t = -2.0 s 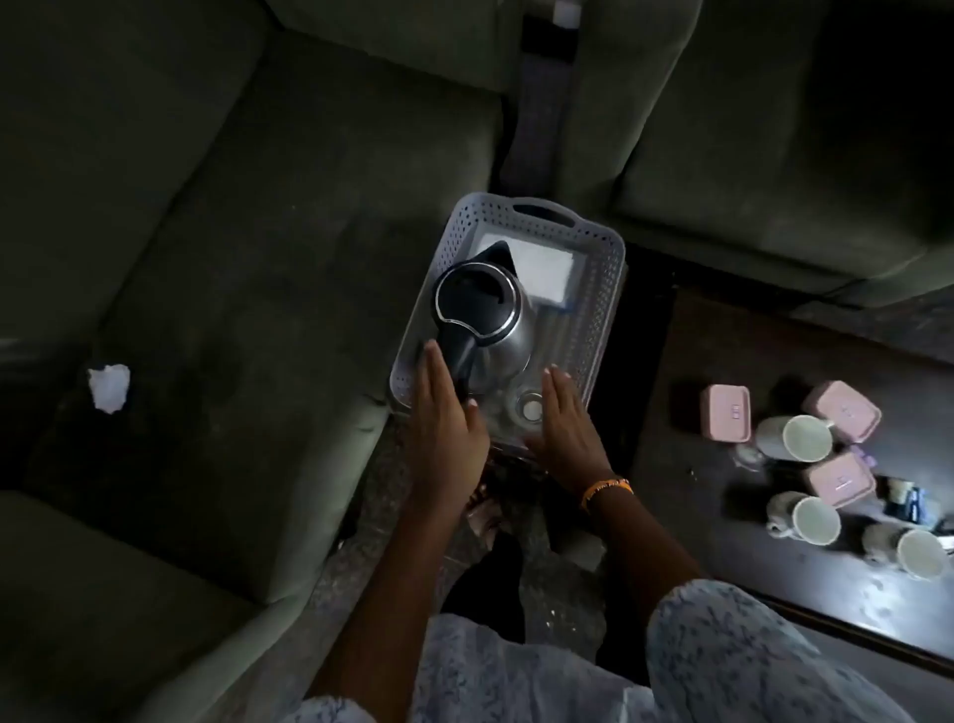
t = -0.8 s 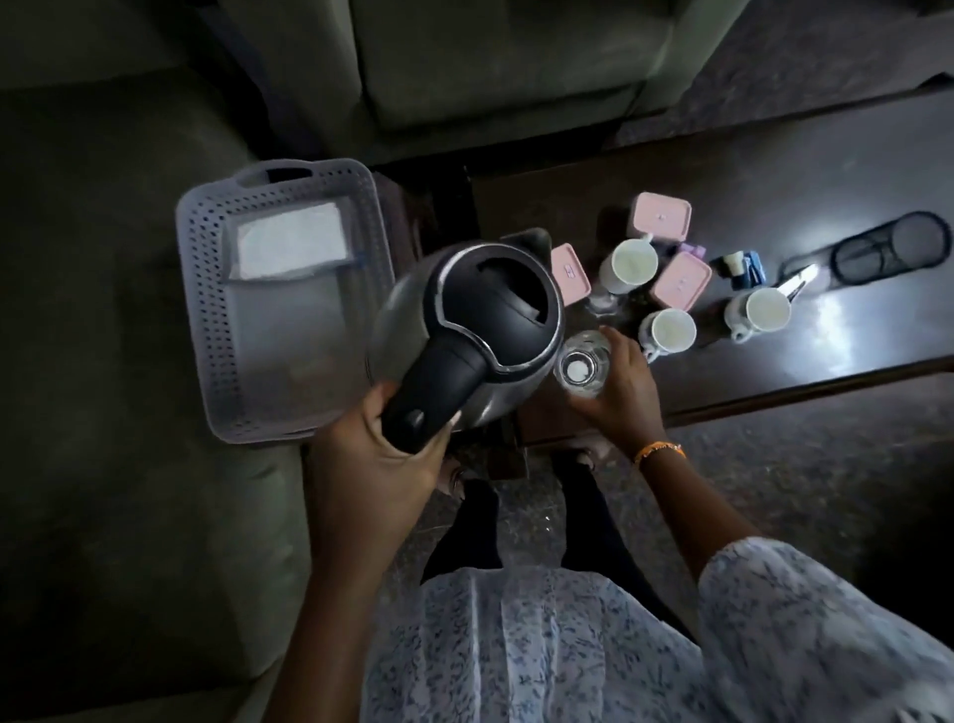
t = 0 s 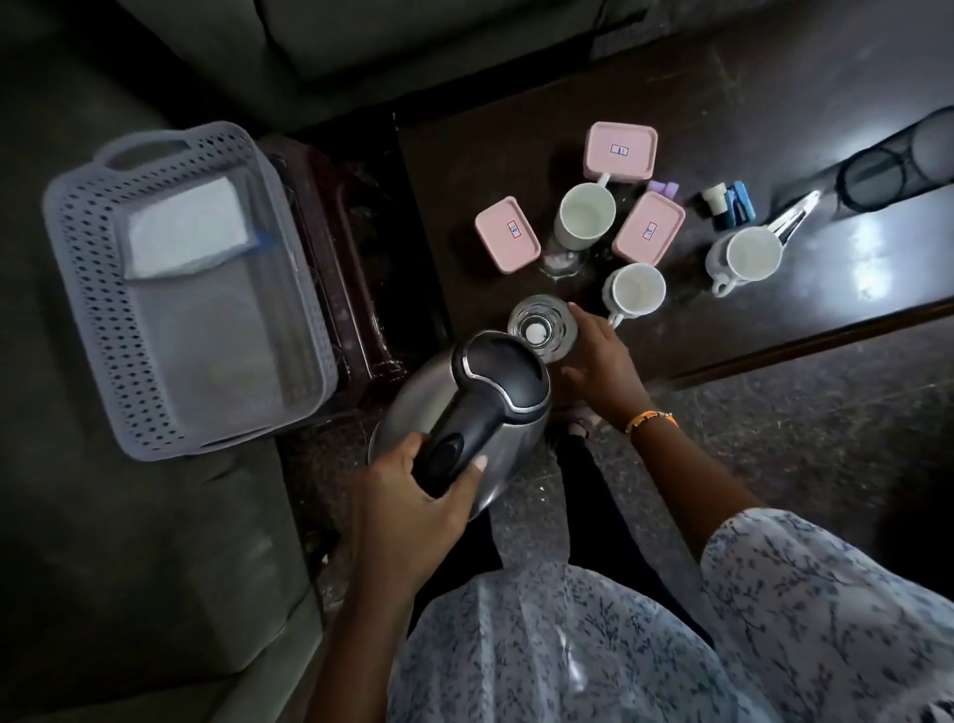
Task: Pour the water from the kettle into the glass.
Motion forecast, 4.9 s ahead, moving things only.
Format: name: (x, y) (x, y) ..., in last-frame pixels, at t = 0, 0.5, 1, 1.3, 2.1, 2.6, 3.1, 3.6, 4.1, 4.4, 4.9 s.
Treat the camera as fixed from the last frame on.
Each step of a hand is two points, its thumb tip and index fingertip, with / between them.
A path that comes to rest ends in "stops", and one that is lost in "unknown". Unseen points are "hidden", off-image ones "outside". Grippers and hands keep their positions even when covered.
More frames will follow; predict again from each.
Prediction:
steel kettle with black handle: (465, 414) (514, 409) (514, 395) (511, 394) (508, 394) (507, 399) (505, 400) (501, 400) (498, 399) (500, 402) (494, 407)
left hand: (483, 455)/(457, 471) (524, 420)/(507, 446) (519, 398)/(499, 426) (520, 391)/(495, 427) (545, 371)/(499, 392) (532, 369)/(495, 388) (528, 368)/(496, 405) (526, 363)/(488, 386) (529, 359)/(490, 381) (531, 363)/(488, 384) (541, 366)/(495, 382)
right hand: (566, 374)/(573, 306) (588, 372)/(574, 307) (598, 373)/(575, 306) (597, 368)/(573, 307) (581, 352)/(569, 308) (579, 352)/(571, 308) (585, 354)/(571, 309) (586, 355)/(572, 308) (572, 349)/(572, 308) stops

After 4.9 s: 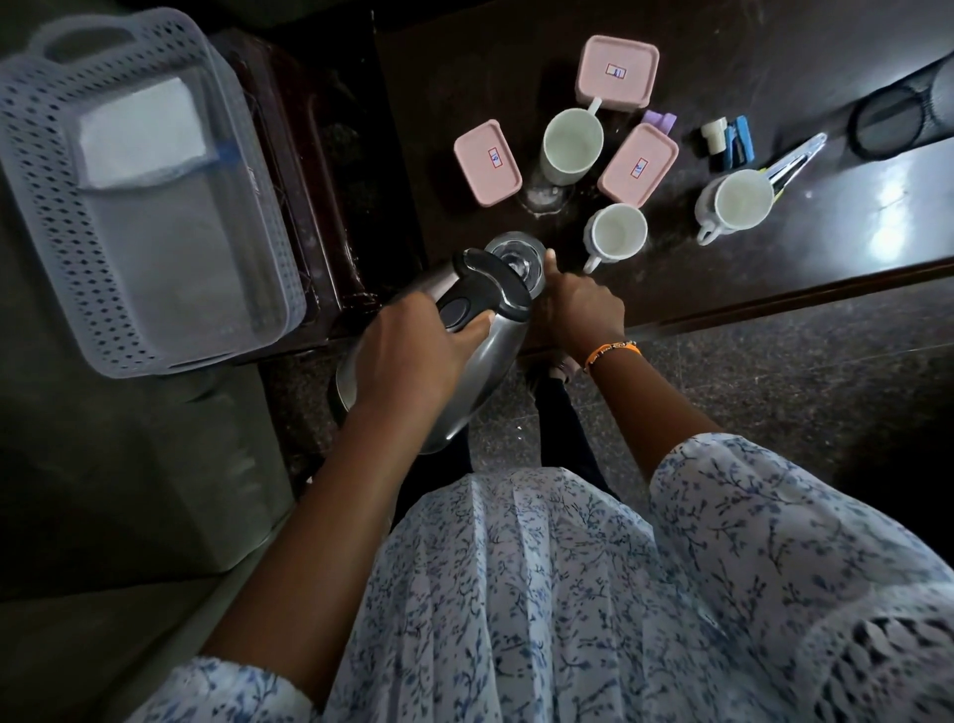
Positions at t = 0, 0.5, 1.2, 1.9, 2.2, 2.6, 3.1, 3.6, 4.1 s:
steel kettle with black handle: (444, 343) (447, 342) (447, 340) (447, 339) (448, 339) (454, 343) (321, 314) (9, 215) (118, 233)
left hand: (494, 305)/(451, 319) (501, 310)/(453, 326) (510, 312)/(460, 329) (509, 303)/(458, 315) (498, 305)/(450, 318) (472, 353)/(432, 355) (184, 424)/(186, 384) outside (43, 325)/(32, 314)
right hand: (551, 292)/(547, 247) (550, 292)/(547, 247) (549, 290)/(546, 246) (552, 291)/(546, 247) (556, 291)/(546, 246) (551, 293)/(544, 246) (410, 274)/(407, 271) (248, 237)/(262, 199) (274, 244)/(274, 229)

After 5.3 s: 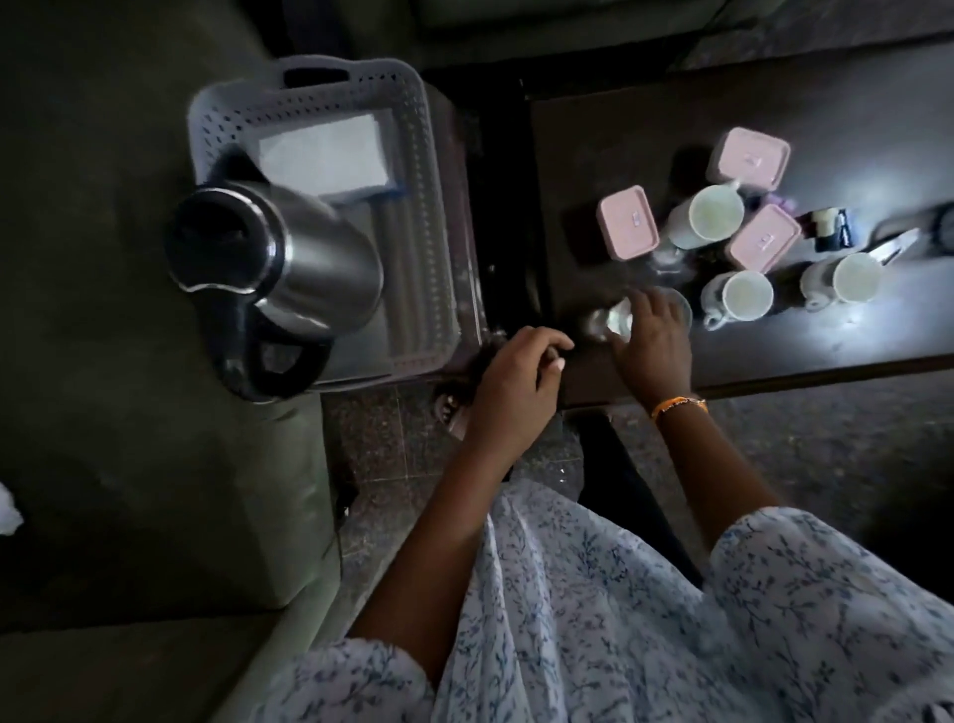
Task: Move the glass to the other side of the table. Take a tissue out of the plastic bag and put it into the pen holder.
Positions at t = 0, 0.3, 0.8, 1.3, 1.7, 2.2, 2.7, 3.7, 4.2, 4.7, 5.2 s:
clear drinking glass: (641, 316) (641, 321) (783, 280) (872, 158) (843, 158) stops
clear zip bag with blue seal: (328, 158) (328, 158) (328, 158) (328, 158) (328, 158) (328, 158) (328, 158) (459, 175) (780, 273) (942, 285) (922, 337)
left hand: (554, 359)/(568, 347) (624, 373)/(638, 360) (756, 298)/(774, 288) (853, 229)/(863, 219) (835, 225)/(850, 217) (746, 227)/(766, 208) (397, 312)/(398, 294) (479, 229)/(453, 246) (831, 312)/(843, 297) outside (939, 347)/(944, 378)
right hand: (614, 330)/(627, 293) (654, 348)/(652, 282) (787, 312)/(833, 236) (868, 176)/(914, 124) (845, 183)/(896, 119) (769, 194)/(757, 193) (409, 241)/(399, 220) (531, 211)/(515, 203) (848, 301)/(824, 302) outside outside

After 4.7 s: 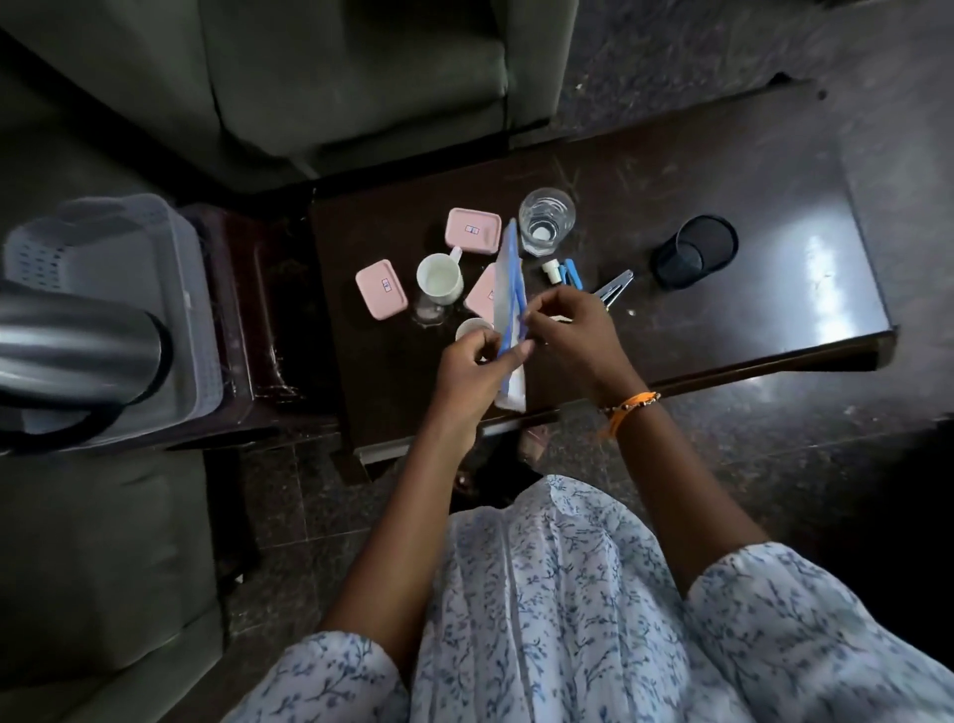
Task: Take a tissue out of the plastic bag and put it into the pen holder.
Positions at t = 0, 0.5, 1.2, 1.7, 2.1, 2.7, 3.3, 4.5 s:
clear zip bag with blue seal: (511, 313) (511, 354) (506, 399) (524, 387) (541, 356) (552, 325) (553, 321) (518, 339)
left hand: (528, 340)/(513, 360) (454, 361)/(455, 384) (448, 390)/(442, 422) (478, 356)/(478, 377) (501, 338)/(494, 360) (516, 309)/(514, 330) (538, 305)/(534, 326) (489, 305)/(490, 328)
right hand: (525, 318)/(527, 316) (533, 381)/(541, 375) (494, 433)/(497, 416) (512, 398)/(506, 387) (543, 351)/(522, 341) (552, 319)/(541, 319) (543, 334)/(540, 318) (513, 360)/(500, 355)

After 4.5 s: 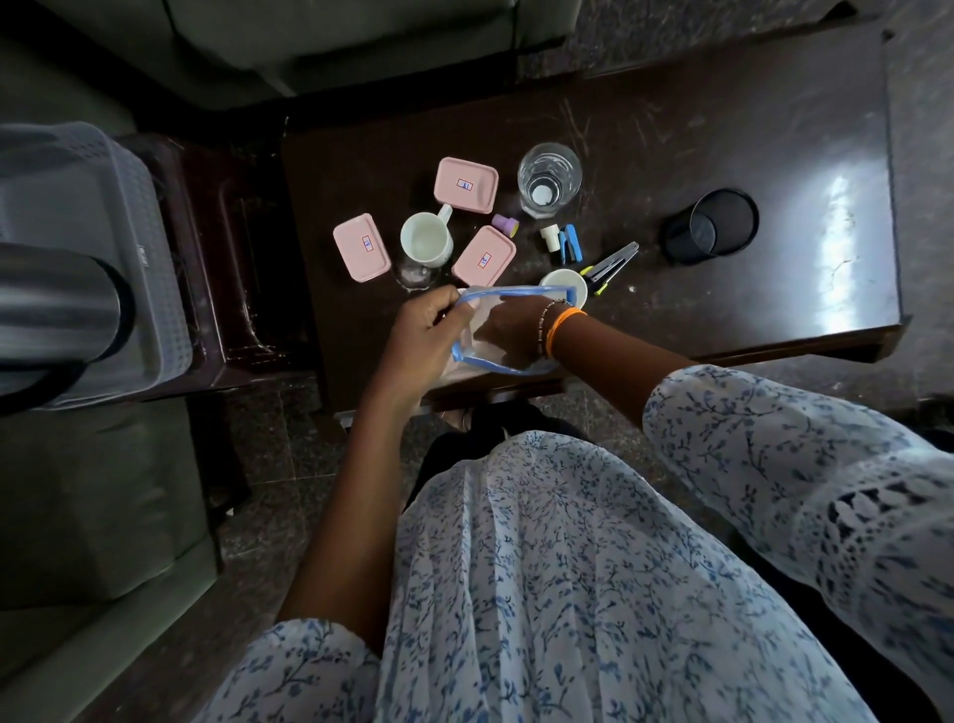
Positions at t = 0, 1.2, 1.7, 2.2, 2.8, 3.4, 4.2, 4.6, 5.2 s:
clear zip bag with blue seal: (504, 329) (518, 327) (513, 330) (513, 308) (536, 323) (530, 313) (552, 291) (490, 262) (492, 274)
white tissue: hidden hidden hidden hidden hidden hidden (527, 291) (540, 247) (585, 238)
left hand: (472, 300)/(473, 324) (487, 310)/(483, 330) (481, 321)/(474, 349) (490, 327)/(477, 344) (495, 299)/(487, 319) (487, 299)/(480, 319) (465, 304)/(496, 303) (477, 283)/(493, 259) (455, 288)/(503, 282)
right hand: (499, 346)/(486, 336) (522, 354)/(485, 330) (495, 315)/(493, 318) (505, 318)/(510, 301) (515, 322)/(508, 319) (511, 292)/(507, 296) (533, 275)/(529, 287) (544, 258)/(555, 246) (585, 235)/(580, 212)

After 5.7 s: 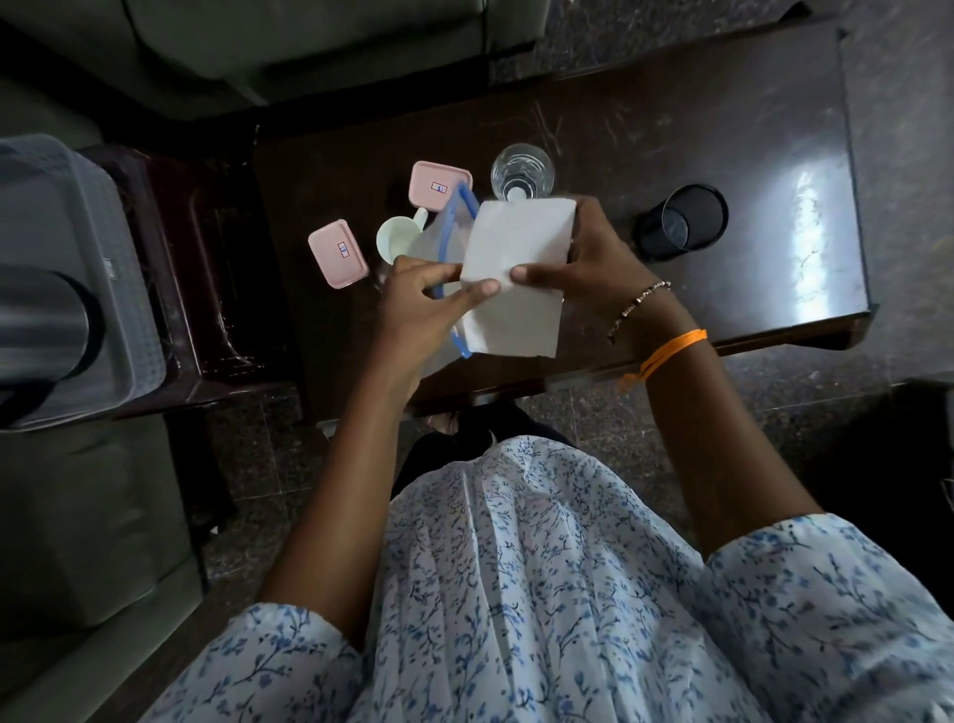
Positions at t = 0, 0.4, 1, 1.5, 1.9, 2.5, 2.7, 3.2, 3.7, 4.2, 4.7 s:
clear zip bag with blue seal: (449, 268) (444, 296) (447, 297) (463, 300) (495, 294) (589, 268) (586, 260) (583, 268) (566, 309) (554, 313) (621, 350)
white tissue: (516, 277) (504, 290) (523, 286) (527, 314) (570, 281) (681, 215) (671, 215) (692, 221) stops
left hand: (498, 277)/(483, 265) (485, 289)/(470, 284) (473, 257)/(475, 284) (499, 301)/(495, 294) (529, 277)/(519, 282) (603, 271)/(608, 275) (605, 271)/(605, 273) (571, 274)/(600, 269) (523, 256)/(474, 223) (491, 318)/(506, 264) (548, 332)/(543, 330)
right hand: (510, 271)/(547, 209) (504, 303)/(504, 230) (524, 266)/(522, 257) (516, 286)/(524, 292) (576, 296)/(581, 263) (700, 215)/(700, 216) (679, 228)/(684, 221) (628, 338)/(623, 268) (605, 307)/(601, 290) (590, 348)/(608, 297) (683, 329)/(679, 320)

